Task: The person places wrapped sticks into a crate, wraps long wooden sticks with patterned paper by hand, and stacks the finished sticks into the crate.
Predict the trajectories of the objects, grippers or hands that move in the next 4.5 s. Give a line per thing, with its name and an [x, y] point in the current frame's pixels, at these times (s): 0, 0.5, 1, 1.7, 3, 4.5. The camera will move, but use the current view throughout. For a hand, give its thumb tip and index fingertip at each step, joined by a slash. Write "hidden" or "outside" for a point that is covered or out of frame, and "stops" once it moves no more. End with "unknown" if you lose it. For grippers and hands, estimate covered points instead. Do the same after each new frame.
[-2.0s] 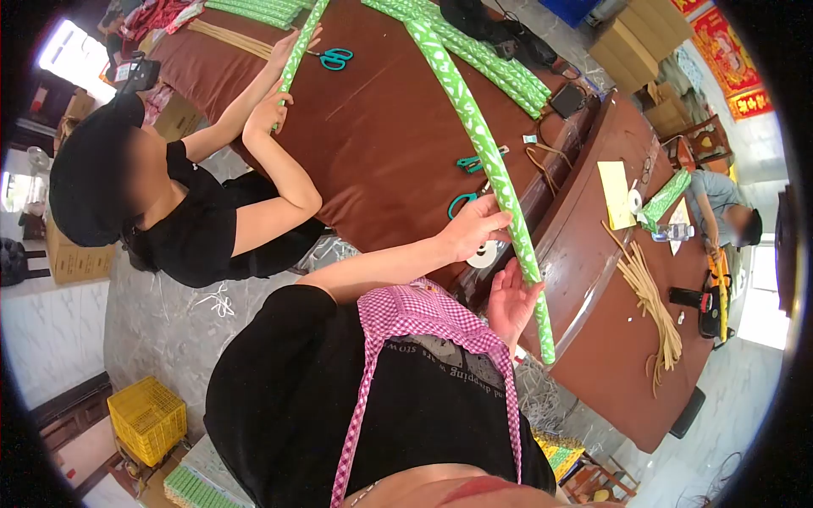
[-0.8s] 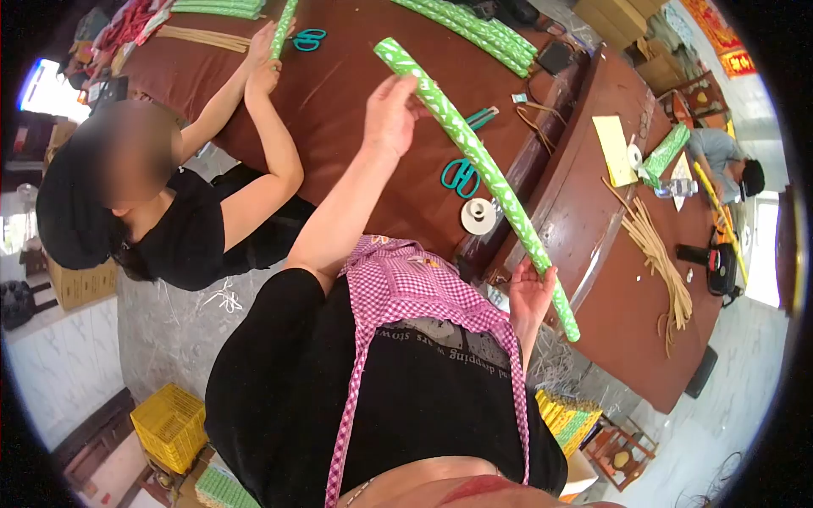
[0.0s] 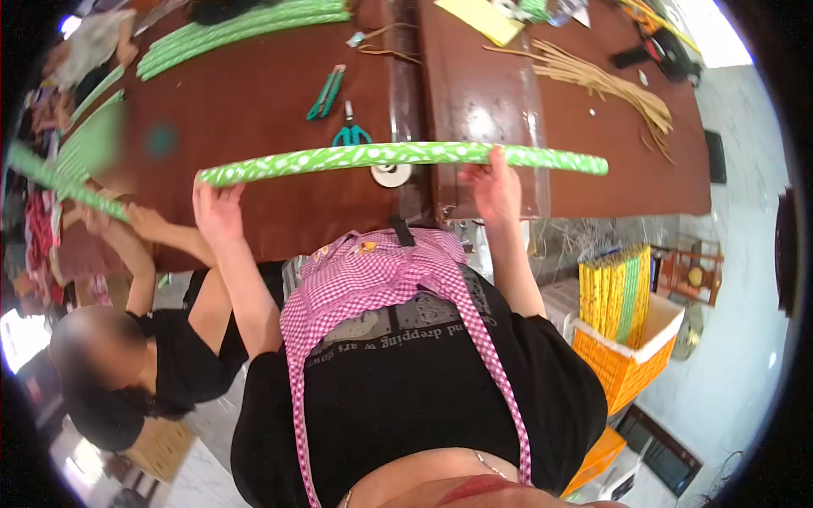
green patterned paper-wrapped stick: [394, 154] [426, 154] [414, 166] [361, 201] [377, 228] [447, 277]
left hand: [203, 184]/[206, 172] [214, 200]/[217, 192] [218, 206]/[224, 197] [225, 239]/[227, 229] [237, 253]/[240, 244] [278, 268]/[280, 258]
right hand: [499, 150]/[483, 150] [497, 149]/[479, 149] [509, 162]/[491, 159] [513, 172]/[494, 167] [510, 203]/[497, 200] [538, 280]/[529, 272]

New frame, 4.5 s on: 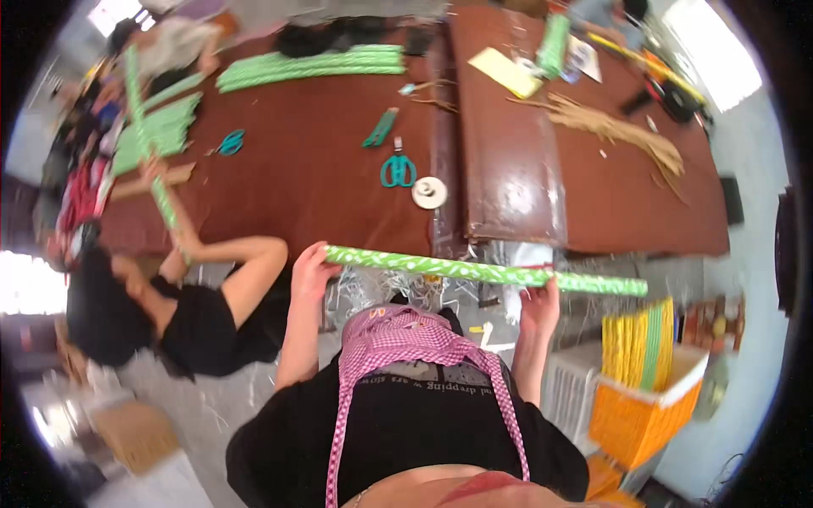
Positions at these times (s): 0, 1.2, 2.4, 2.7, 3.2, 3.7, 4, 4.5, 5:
green patterned paper-wrapped stick: [473, 271] [546, 388] [646, 325] [655, 326] [655, 332] [640, 345] [637, 355] [646, 355] [641, 347]
left hand: [323, 249]/[327, 243] [516, 305]/[514, 298] [658, 265]/[655, 259] [677, 279]/[676, 272] [690, 287]/[688, 283] [677, 291]/[676, 291] [669, 300]/[668, 300] [666, 306]/[667, 306] [663, 299]/[663, 298]
right hand: [555, 281]/[547, 275] [593, 428]/[590, 422] [667, 346]/[665, 343] [670, 348]/[668, 344] [671, 360]/[669, 358] [661, 363]/[656, 371] [663, 365]/[659, 374] [646, 363]/[642, 368] [639, 359]/[633, 360]

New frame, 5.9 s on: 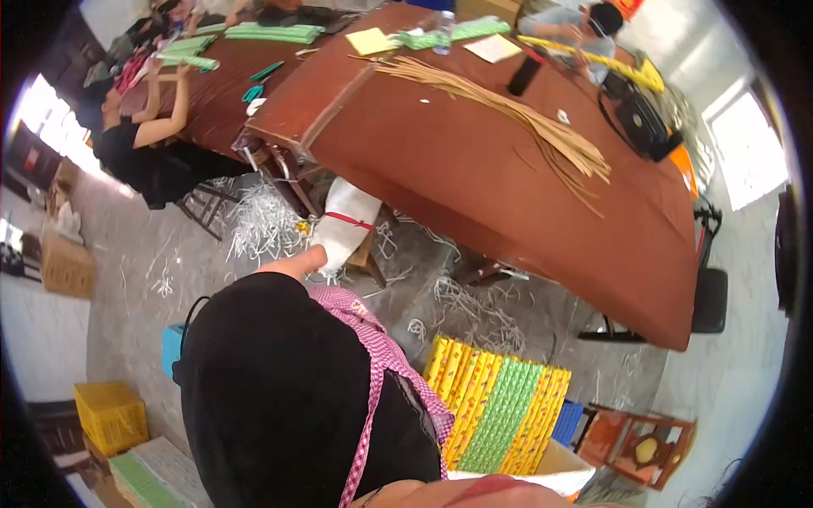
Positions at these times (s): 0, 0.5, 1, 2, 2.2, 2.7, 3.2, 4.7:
left hand: [318, 264]/[315, 264] [234, 253]/[238, 252] [176, 342]/[175, 346] [195, 138]/[197, 135] [199, 109]/[200, 106] [209, 101]/[210, 98] stops
right hand: [434, 389]/[430, 387] [355, 369]/[350, 369] [314, 253]/[312, 256] [292, 232]/[294, 237] [230, 164]/[235, 168] [227, 102]/[231, 102] [280, 39]/[284, 38] [302, 33]/[305, 33]

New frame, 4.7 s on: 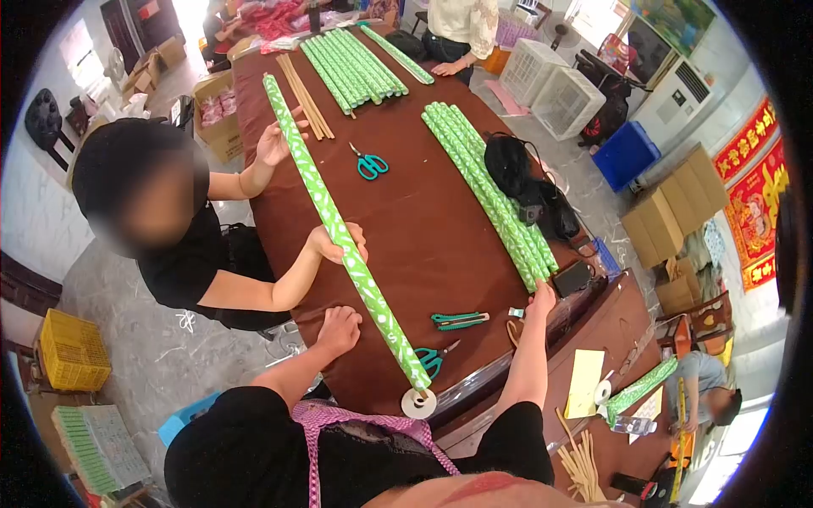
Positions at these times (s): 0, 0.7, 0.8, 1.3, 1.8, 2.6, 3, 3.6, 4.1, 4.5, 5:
green patterned paper-wrapped stick: [493, 197] [473, 225] [470, 232] [477, 292] [472, 344] [451, 394] [452, 405] [452, 408] [443, 411] [440, 425] [438, 407]
left hand: [357, 327]/[358, 320] [358, 339]/[357, 332] [359, 339]/[359, 333] [412, 390]/[412, 389] [462, 413]/[463, 419] [450, 365]/[457, 373] [443, 367]/[455, 371] [441, 377]/[454, 375] [429, 409]/[452, 399] [427, 400]/[442, 394] [424, 418]/[439, 406]
right hand: [539, 280]/[540, 281] [512, 345]/[509, 334] [511, 351]/[507, 340] [495, 429]/[494, 422] [444, 472]/[446, 465] outside outside outside outside outside outside

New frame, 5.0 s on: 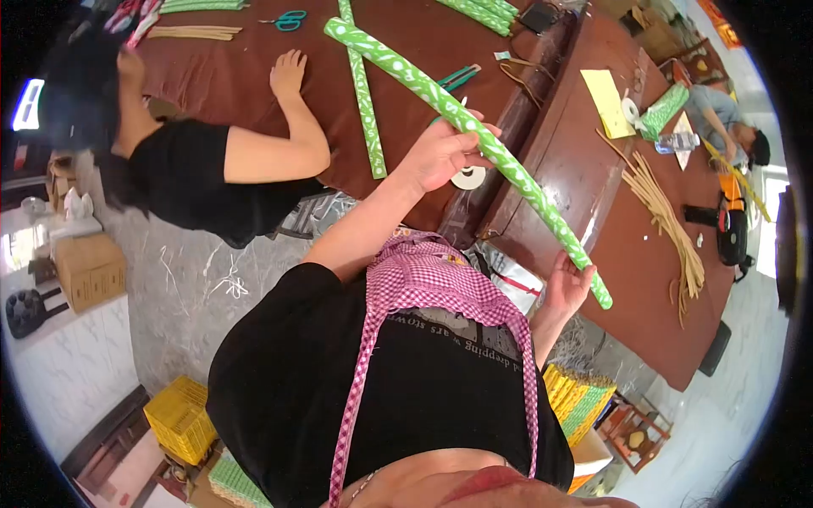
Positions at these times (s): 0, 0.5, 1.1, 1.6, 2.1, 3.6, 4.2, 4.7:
green patterned paper-wrapped stick: [483, 135] [495, 154] [501, 169] [485, 168] [494, 174] [459, 152] [457, 151] [490, 182]
left hand: [475, 132]/[480, 116] [440, 115]/[445, 102] [418, 111]/[429, 105] [401, 122]/[408, 104] [406, 119]/[414, 104] [390, 114]/[403, 99] [358, 104]/[404, 100] [318, 96]/[341, 92]
right hand: [595, 267]/[586, 257] [609, 275]/[607, 257] [607, 266]/[605, 251] [597, 250]/[595, 236] [594, 260]/[596, 244] [584, 258]/[589, 239] stops

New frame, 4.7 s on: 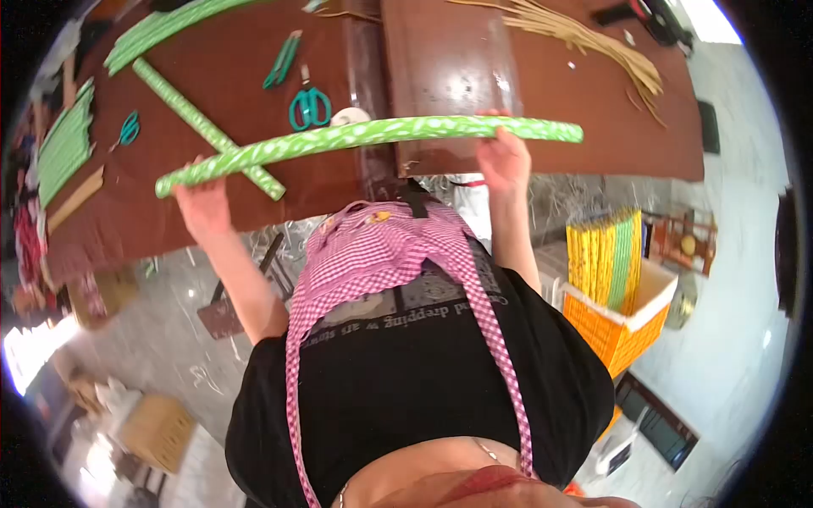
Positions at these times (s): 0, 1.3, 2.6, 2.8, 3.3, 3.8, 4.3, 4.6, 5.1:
green patterned paper-wrapped stick: [356, 135] [375, 154] [332, 167] [330, 166] [315, 163] [298, 176] [286, 186] [286, 191] [304, 196]
left hand: [173, 188]/[189, 165] [170, 220]/[179, 202] [188, 213]/[184, 206] [180, 213]/[182, 205] [167, 220]/[167, 210] [151, 243]/[156, 229] [145, 272]/[143, 260] [144, 282]/[143, 265] [155, 272]/[157, 258]
right hand: [504, 131]/[504, 112] [540, 144]/[537, 121] [559, 150]/[545, 138] [560, 148]/[544, 136] [551, 143]/[536, 132] [538, 136]/[522, 124] [530, 135]/[514, 125] [533, 141]/[518, 133] [536, 144]/[520, 137]

